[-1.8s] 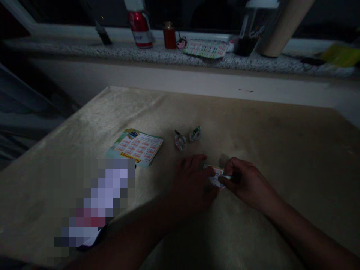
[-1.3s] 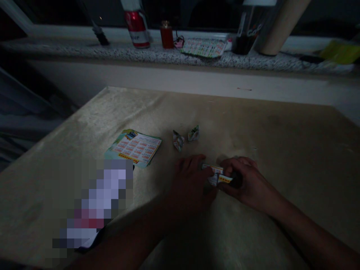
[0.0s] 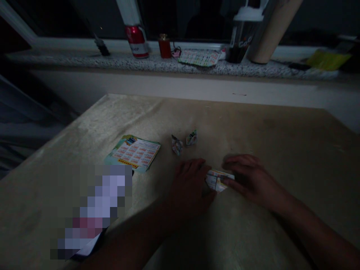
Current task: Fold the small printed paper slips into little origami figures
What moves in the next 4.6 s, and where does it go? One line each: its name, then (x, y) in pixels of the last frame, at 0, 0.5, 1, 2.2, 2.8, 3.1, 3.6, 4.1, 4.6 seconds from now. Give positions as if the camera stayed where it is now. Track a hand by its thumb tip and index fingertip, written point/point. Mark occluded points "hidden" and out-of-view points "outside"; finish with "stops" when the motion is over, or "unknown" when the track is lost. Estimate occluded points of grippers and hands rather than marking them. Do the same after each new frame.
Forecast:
folded printed paper slip: (218, 180) (214, 182) (216, 185) (214, 183) (215, 182) (215, 183) (214, 188) (211, 185) (211, 183)
left hand: (213, 193)/(211, 172) (214, 192)/(210, 174) (210, 181)/(213, 180) (203, 186)/(205, 184) (201, 178)/(202, 174) (201, 180)/(209, 171) (203, 180)/(212, 171) (204, 192)/(202, 194) (200, 187)/(197, 189)
right hand: (226, 179)/(222, 171) (220, 183)/(221, 182) (221, 183)/(218, 184) (230, 194)/(222, 190) (228, 183)/(226, 178) (225, 183)/(223, 175) (226, 183)/(226, 185) (224, 195)/(218, 196) (222, 189)/(223, 192)

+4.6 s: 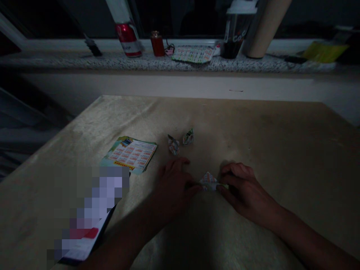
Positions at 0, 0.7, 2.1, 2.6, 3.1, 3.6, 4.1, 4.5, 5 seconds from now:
folded printed paper slip: (209, 181) (210, 182) (217, 175) (219, 171) (215, 186) (212, 197) (211, 206) (211, 209) (222, 216)
left hand: (199, 186)/(196, 188) (202, 189)/(191, 190) (209, 185)/(212, 181) (216, 186)/(217, 169) (213, 180)/(212, 180) (214, 179)/(209, 184) (213, 194)/(212, 189) (212, 197)/(213, 188) (213, 191)/(213, 194)
right hand: (221, 187)/(221, 190) (214, 188)/(223, 190) (218, 179)/(218, 174) (222, 179)/(228, 153) (215, 186)/(215, 188) (214, 192)/(218, 200) (213, 197)/(225, 210) (214, 200)/(224, 213) (218, 192)/(229, 208)

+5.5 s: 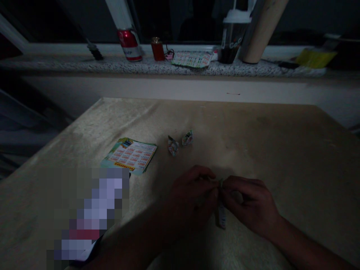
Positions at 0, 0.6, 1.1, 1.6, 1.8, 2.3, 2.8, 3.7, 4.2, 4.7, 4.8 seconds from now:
folded printed paper slip: (220, 208) (220, 210) (220, 204) (228, 174) (229, 167) (220, 169) (221, 169) (220, 169) (215, 172) (228, 182) (229, 183)
left hand: (217, 193)/(223, 192) (216, 188)/(215, 193) (215, 183)/(213, 191) (223, 193)/(221, 200) (216, 179)/(214, 186) (203, 170)/(199, 170) (204, 174)/(202, 169) (204, 174)/(203, 182) (201, 175)/(194, 189) (210, 187)/(207, 198) (212, 189)/(210, 203)
right hand: (220, 190)/(227, 203) (219, 194)/(229, 208) (218, 187)/(229, 203) (239, 167)/(235, 174) (243, 165)/(239, 179) (233, 176)/(230, 185) (234, 176)/(231, 183) (233, 176)/(229, 181) (231, 178)/(227, 192) (216, 192)/(221, 199) (215, 191)/(222, 202)

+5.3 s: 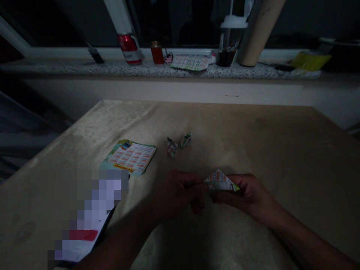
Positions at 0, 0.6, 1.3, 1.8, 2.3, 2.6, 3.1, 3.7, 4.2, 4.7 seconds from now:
folded printed paper slip: (220, 182) (211, 186) (215, 183) (215, 185) (226, 189) (227, 192) (228, 198) (222, 186) (217, 184) (216, 186)
left hand: (210, 187)/(206, 201) (210, 179)/(212, 190) (214, 196)/(216, 175) (217, 200)/(216, 183) (221, 204)/(216, 180) (218, 207)/(223, 187) (218, 204)/(220, 197) (212, 196)/(212, 172) (210, 197)/(217, 193) (208, 195)/(215, 193)
right hand: (217, 197)/(218, 200) (221, 187)/(223, 207) (222, 187)/(223, 198) (218, 195)/(222, 199) (219, 186)/(218, 184) (216, 193)/(220, 186) (210, 202)/(218, 176) (225, 197)/(220, 190) (221, 200)/(218, 198) (223, 199)/(222, 201)

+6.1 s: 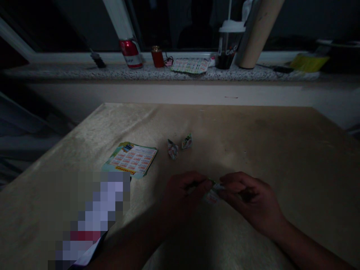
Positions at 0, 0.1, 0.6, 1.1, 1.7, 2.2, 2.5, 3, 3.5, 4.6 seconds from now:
folded printed paper slip: (213, 192) (212, 193) (214, 187) (218, 179) (216, 177) (213, 192) stops
left hand: (210, 183)/(210, 192) (208, 183)/(209, 190) (205, 178)/(206, 184) (208, 184)/(209, 192) (212, 188)/(212, 196) (204, 205)/(207, 198) (210, 203)/(208, 201) (208, 199)/(206, 196) (205, 190)/(204, 190) (209, 185)/(211, 183)
right hand: (217, 193)/(220, 189) (216, 194)/(217, 193) (213, 198)/(218, 205) (225, 183)/(225, 193) (224, 187)/(225, 181) (217, 199)/(214, 192) (220, 201)/(210, 190) (222, 196)/(218, 200) (223, 193)/(216, 189) (218, 187)/(216, 183)

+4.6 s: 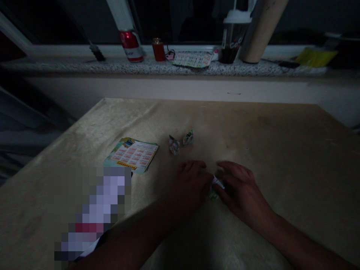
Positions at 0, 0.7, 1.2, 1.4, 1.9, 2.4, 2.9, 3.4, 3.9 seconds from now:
folded printed paper slip: (215, 187) (219, 187) (220, 186) (220, 187) (221, 184) (216, 185) (210, 188) (218, 176) (219, 175)
left hand: (210, 181)/(212, 179) (213, 182)/(212, 187) (216, 188)/(214, 195) (217, 191)/(214, 198) (213, 185)/(209, 194) (211, 176)/(210, 183) (206, 180)/(206, 178) (206, 184)/(208, 182) (209, 179)/(209, 186)
right hand: (219, 184)/(216, 180) (218, 187)/(219, 197) (218, 186)/(219, 196) (216, 189)/(220, 200) (220, 184)/(220, 192) (220, 187)/(216, 183) (224, 195)/(212, 181) (228, 187)/(223, 179) (226, 179)/(227, 187)

